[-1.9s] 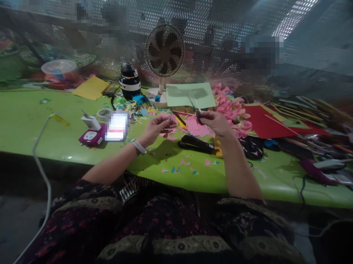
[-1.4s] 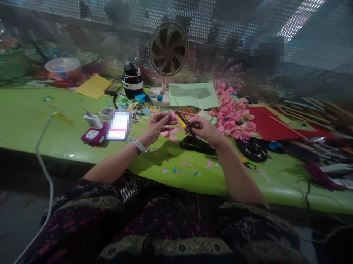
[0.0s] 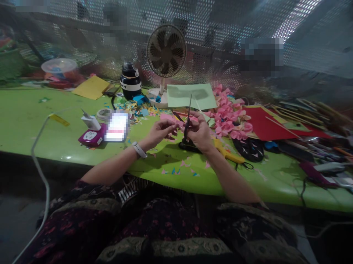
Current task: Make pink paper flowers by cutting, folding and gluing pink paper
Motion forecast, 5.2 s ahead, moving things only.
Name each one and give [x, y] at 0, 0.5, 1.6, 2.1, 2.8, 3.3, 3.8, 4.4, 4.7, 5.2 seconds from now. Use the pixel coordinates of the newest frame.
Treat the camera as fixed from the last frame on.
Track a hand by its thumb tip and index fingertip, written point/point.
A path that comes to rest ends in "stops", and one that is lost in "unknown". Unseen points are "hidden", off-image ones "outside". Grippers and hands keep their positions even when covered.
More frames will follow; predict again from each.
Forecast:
black-handled scissors: [188, 122] [188, 125] [183, 131] [182, 131] [183, 130] [182, 130] [181, 130] [182, 129] [188, 123] [194, 123]
folded pink paper piece: [178, 125] [172, 116] [173, 118] [172, 118] [173, 119] [172, 118] stops
left hand: [180, 125]/[176, 128] [172, 115]/[168, 119] [174, 118]/[170, 121] [172, 116]/[169, 121] [173, 118]/[170, 121] [171, 116]/[168, 120] [171, 116]/[168, 119] [169, 115]/[167, 118] [166, 113]/[167, 117] [168, 116]/[169, 118]
right hand: [179, 127]/[186, 114] [178, 130]/[183, 124] [174, 135]/[177, 131] [172, 135]/[177, 132] [174, 136]/[178, 133] [174, 136]/[176, 134] [173, 136]/[177, 136] [174, 134]/[177, 133] [182, 128]/[187, 123] [195, 128]/[197, 123]

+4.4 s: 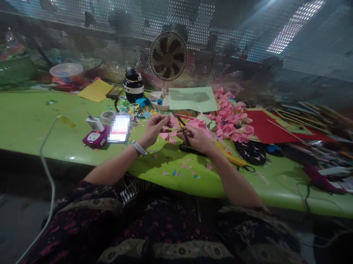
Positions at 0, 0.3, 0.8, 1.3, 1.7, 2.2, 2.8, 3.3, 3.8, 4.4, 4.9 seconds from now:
black-handled scissors: [183, 131] [189, 126] [196, 125] [197, 131] hidden hidden hidden hidden hidden hidden hidden
folded pink paper piece: [172, 120] [171, 119] [170, 120] [170, 120] [177, 124] [178, 123] [175, 127] [177, 128] stops
left hand: [171, 117]/[169, 121] [168, 116]/[169, 119] [170, 118]/[170, 120] [170, 124]/[170, 115] [175, 126]/[172, 115] [166, 128]/[164, 124] [173, 129]/[171, 125] [174, 127]/[175, 125] [176, 127]/[174, 129] [176, 127]/[174, 128] [176, 132]/[173, 133]
right hand: [176, 136]/[178, 135] [184, 131]/[188, 126] [197, 130]/[198, 125] [197, 134]/[199, 132] [179, 127]/[179, 129] [180, 127]/[182, 131] [177, 129]/[181, 132] [178, 131]/[182, 134] [178, 130]/[182, 134] [179, 130]/[183, 122] [179, 133]/[181, 125]

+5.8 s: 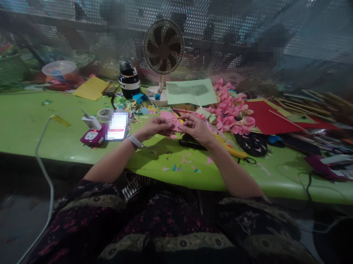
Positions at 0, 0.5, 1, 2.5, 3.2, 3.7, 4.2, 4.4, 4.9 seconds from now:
folded pink paper piece: [176, 125] [176, 127] [176, 126] [181, 139] [179, 137] stops
left hand: [174, 126]/[172, 128] [174, 129]/[170, 130] [174, 127]/[171, 128] [184, 140]/[179, 138] stops
right hand: [178, 128]/[179, 120] [177, 129]/[177, 122] [178, 129]/[179, 122] [180, 120]/[181, 114] [173, 122]/[178, 111] [173, 123]/[177, 113] [174, 122]/[176, 115] [175, 122]/[176, 117] [176, 122]/[176, 119]

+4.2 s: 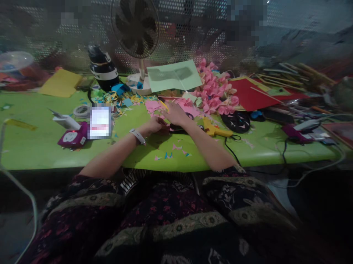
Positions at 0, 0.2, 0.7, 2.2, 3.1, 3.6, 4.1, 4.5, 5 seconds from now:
folded pink paper piece: [167, 125] [167, 125] [167, 126] hidden hidden [167, 124] [163, 105] [162, 106] [162, 109]

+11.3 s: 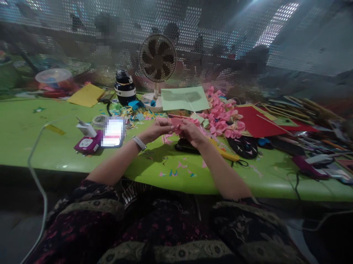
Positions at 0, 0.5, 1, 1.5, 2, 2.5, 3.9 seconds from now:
folded pink paper piece: [176, 128] [177, 127] [177, 126] [178, 126] [176, 125] stops
left hand: [176, 127]/[174, 128] [178, 128]/[175, 130] [179, 128]/[178, 127] [177, 125]/[172, 130] [179, 133]/[178, 125] [173, 123]/[175, 118] [172, 122]/[174, 119]
right hand: [177, 128]/[175, 124] [175, 128]/[177, 125] [175, 129]/[173, 124] [179, 124]/[175, 121] [178, 121]/[180, 124] [179, 121]/[180, 124] [179, 120]/[181, 119]

